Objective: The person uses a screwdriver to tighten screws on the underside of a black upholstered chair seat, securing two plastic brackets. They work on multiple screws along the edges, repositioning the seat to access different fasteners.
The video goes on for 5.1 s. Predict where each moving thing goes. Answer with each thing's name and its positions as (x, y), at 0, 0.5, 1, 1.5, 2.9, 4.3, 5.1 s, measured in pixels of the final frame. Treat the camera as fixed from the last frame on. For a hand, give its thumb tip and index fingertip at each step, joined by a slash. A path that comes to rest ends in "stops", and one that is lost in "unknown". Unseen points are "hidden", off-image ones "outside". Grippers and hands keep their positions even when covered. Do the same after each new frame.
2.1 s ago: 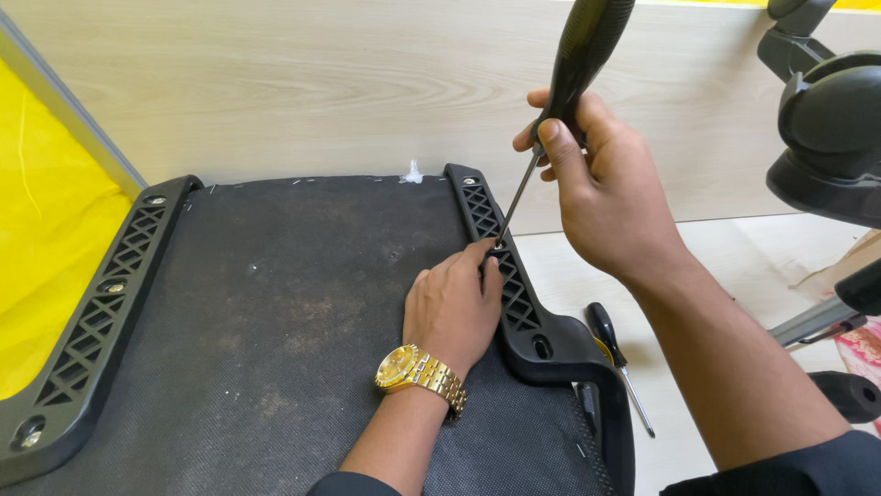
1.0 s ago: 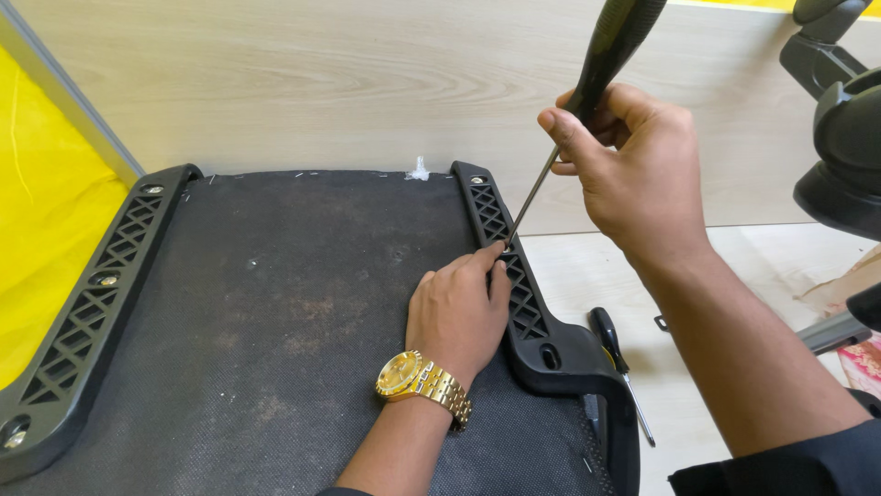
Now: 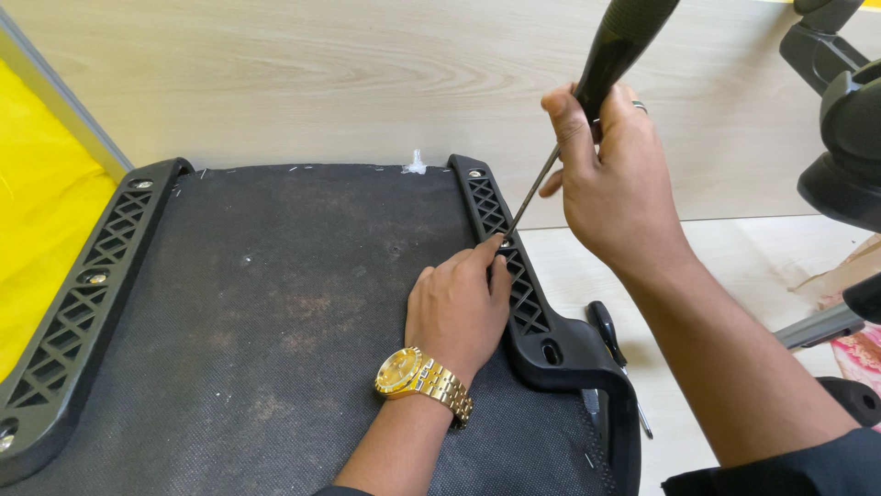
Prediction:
large black-handled screwdriver: (592, 94) (595, 93) (629, 103) (605, 96) (595, 95) (591, 110) (540, 102)
right hand: (551, 94)/(546, 107) (560, 110)/(571, 98) (583, 107)/(595, 109) (575, 115)/(587, 89) (585, 114)/(592, 59) (552, 119)/(542, 126) (514, 124)/(527, 102)

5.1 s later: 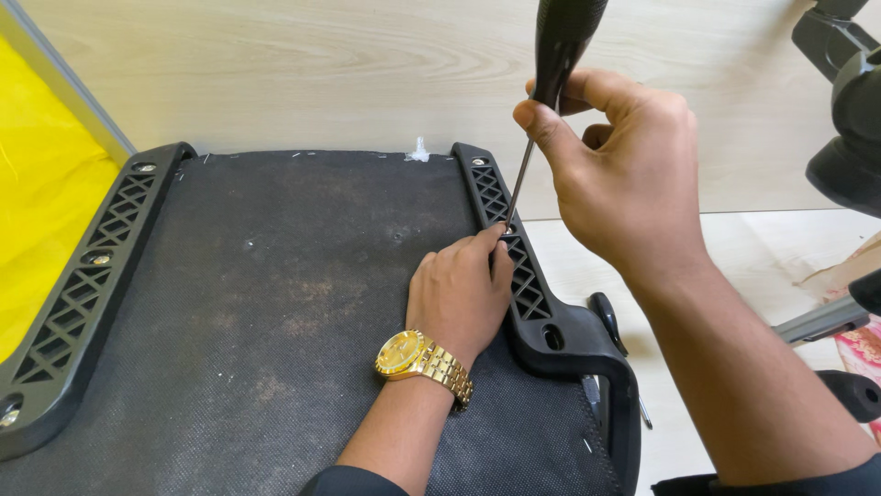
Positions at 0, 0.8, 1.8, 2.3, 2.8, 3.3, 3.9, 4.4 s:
large black-handled screwdriver: (549, 85) (601, 89) (587, 88) (573, 87) (593, 83) (578, 78) (628, 87) (594, 78)
right hand: (523, 107)/(536, 85) (563, 89)/(574, 91) (550, 107)/(561, 109) (545, 103)/(557, 75) (572, 96)/(565, 100) (550, 94)/(573, 69) (584, 89)/(613, 59) (561, 91)/(585, 74)

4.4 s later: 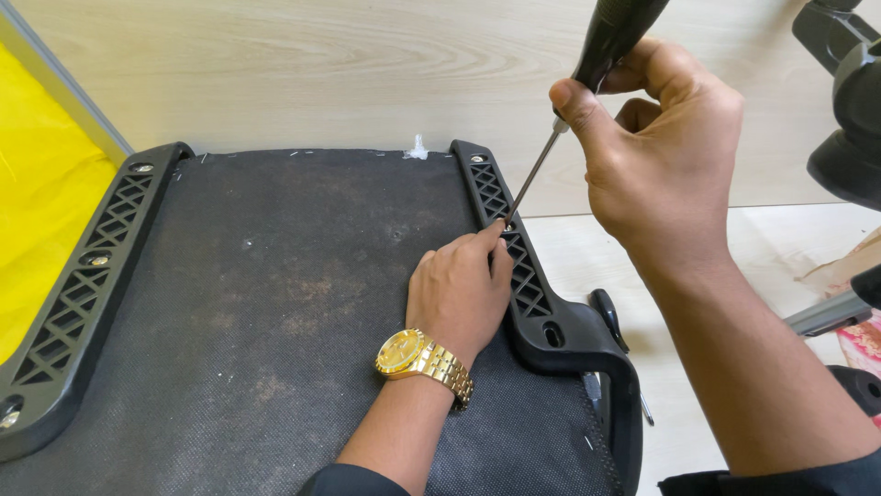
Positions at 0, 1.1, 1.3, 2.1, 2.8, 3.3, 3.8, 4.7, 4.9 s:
large black-handled screwdriver: (592, 72) (578, 67) (588, 67) (596, 184) (558, 252) stops
left hand: (503, 245)/(500, 228) (503, 242)/(501, 226) (504, 241)/(500, 227) (505, 243)/(500, 229) (507, 245)/(500, 233) (513, 236)/(511, 229) (508, 233)/(515, 232) (510, 206)/(505, 211) (524, 216)/(520, 210)
right hand: (559, 85)/(583, 68) (555, 86)/(580, 43) (573, 87)/(585, 44) (583, 185)/(575, 207) (525, 262)/(516, 288) stops

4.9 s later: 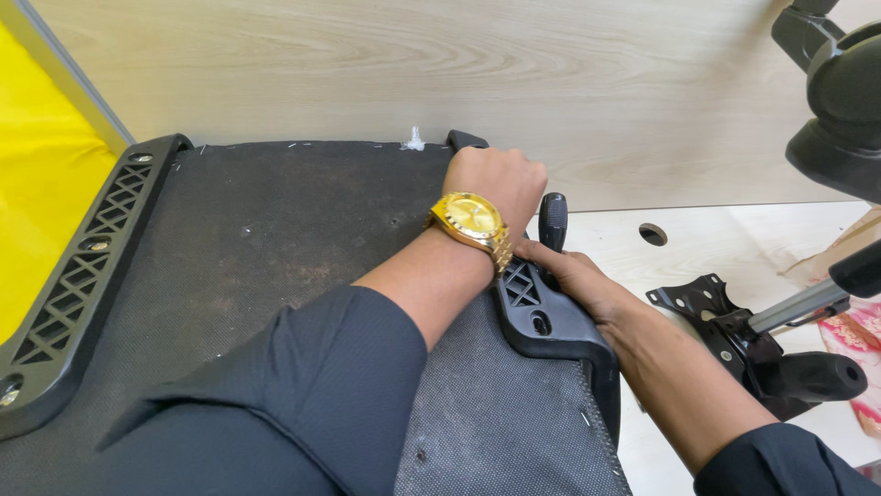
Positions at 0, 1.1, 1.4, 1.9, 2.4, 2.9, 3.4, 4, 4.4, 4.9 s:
left hand: (516, 203)/(513, 197) (524, 186)/(521, 181) (504, 208)/(507, 216) (502, 211)/(504, 213) (502, 202)/(504, 188) (514, 213)/(516, 207) (518, 193)/(516, 191) (541, 211)/(521, 211) (547, 201)/(518, 216) (547, 197)/(526, 214)
right hand: (518, 243)/(508, 271) (519, 247)/(512, 276) (522, 242)/(514, 274) (522, 244)/(516, 278) (520, 244)/(513, 278) (526, 246)/(515, 278) (514, 246)/(503, 270) (502, 207)/(494, 228) (507, 204)/(499, 224) (509, 214)/(502, 230)

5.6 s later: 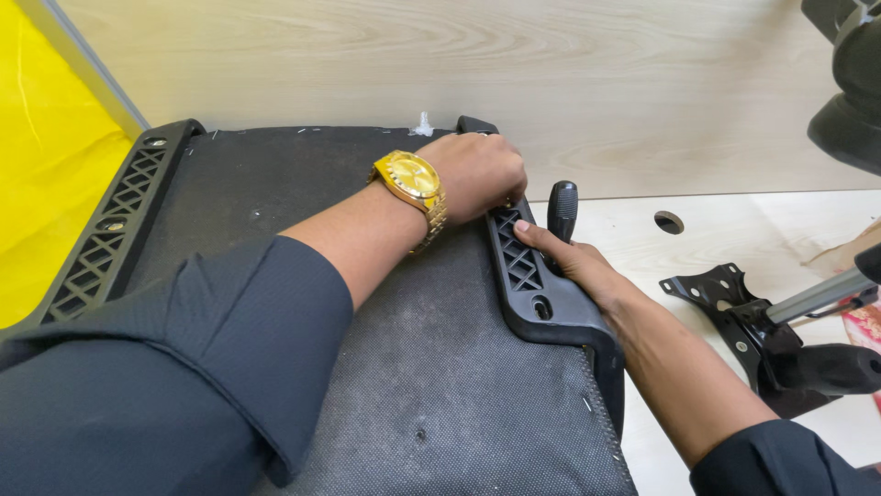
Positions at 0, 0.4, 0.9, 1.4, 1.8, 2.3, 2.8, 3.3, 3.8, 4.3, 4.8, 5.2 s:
large black-handled screwdriver: (560, 225) (562, 222) (561, 223) (566, 221) (570, 210) (574, 197) (562, 226) (564, 222) (563, 225) (567, 215) stops
left hand: (499, 195)/(509, 199) (502, 192)/(503, 196) (504, 193)/(497, 189) (535, 175)/(534, 173) (555, 191)/(532, 207) (543, 183)/(538, 178) (501, 196)/(505, 202) (503, 199)/(496, 194) (521, 179)/(510, 185) (539, 185)/(538, 172) (547, 188)/(515, 195) (527, 189)/(523, 197)
right hand: (518, 228)/(513, 264) (522, 227)/(515, 261) (521, 230)/(519, 266) (533, 233)/(524, 256) (522, 212)/(517, 223) (535, 250)/(526, 252) (522, 225)/(515, 262) (525, 226)/(518, 261) (525, 227)/(519, 259) (534, 233)/(532, 255) (503, 169)/(498, 164) (532, 231)/(527, 259)

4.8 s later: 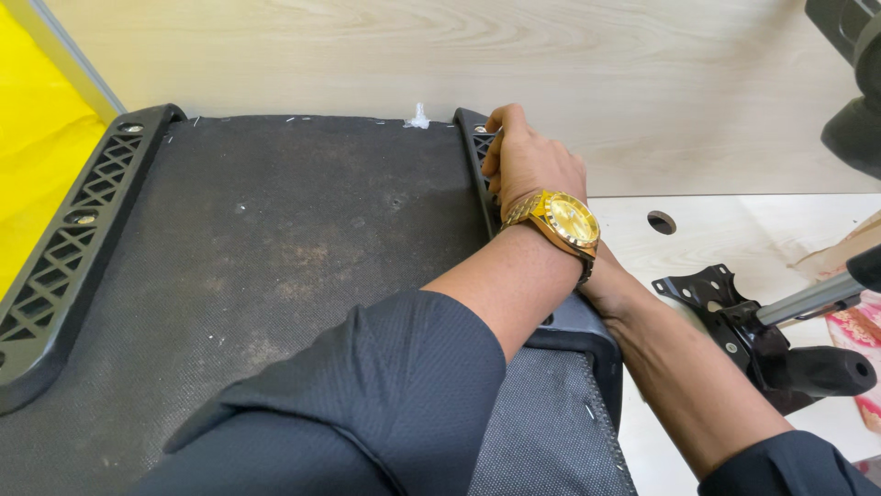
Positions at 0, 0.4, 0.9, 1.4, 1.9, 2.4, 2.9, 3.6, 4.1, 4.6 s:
large black-handled screwdriver: (563, 216) (562, 216) (564, 217) (562, 216) (563, 216) (561, 211) (575, 191) (556, 215) stops
left hand: (546, 188)/(513, 194) (525, 188)/(521, 196) (512, 167)/(502, 171) (504, 187)/(500, 190) (512, 172)/(495, 184) (532, 187)/(537, 172) (536, 183)/(508, 183) (502, 176)/(500, 168) (501, 193)/(498, 188) (505, 196)/(499, 193)
right hand: (500, 167)/(494, 161) (529, 231)/(522, 259) (520, 220)/(513, 253) (520, 220)/(514, 253) (517, 222)/(514, 253) (528, 232)/(519, 255) (541, 231)/(523, 246) (516, 220)/(505, 249) stops

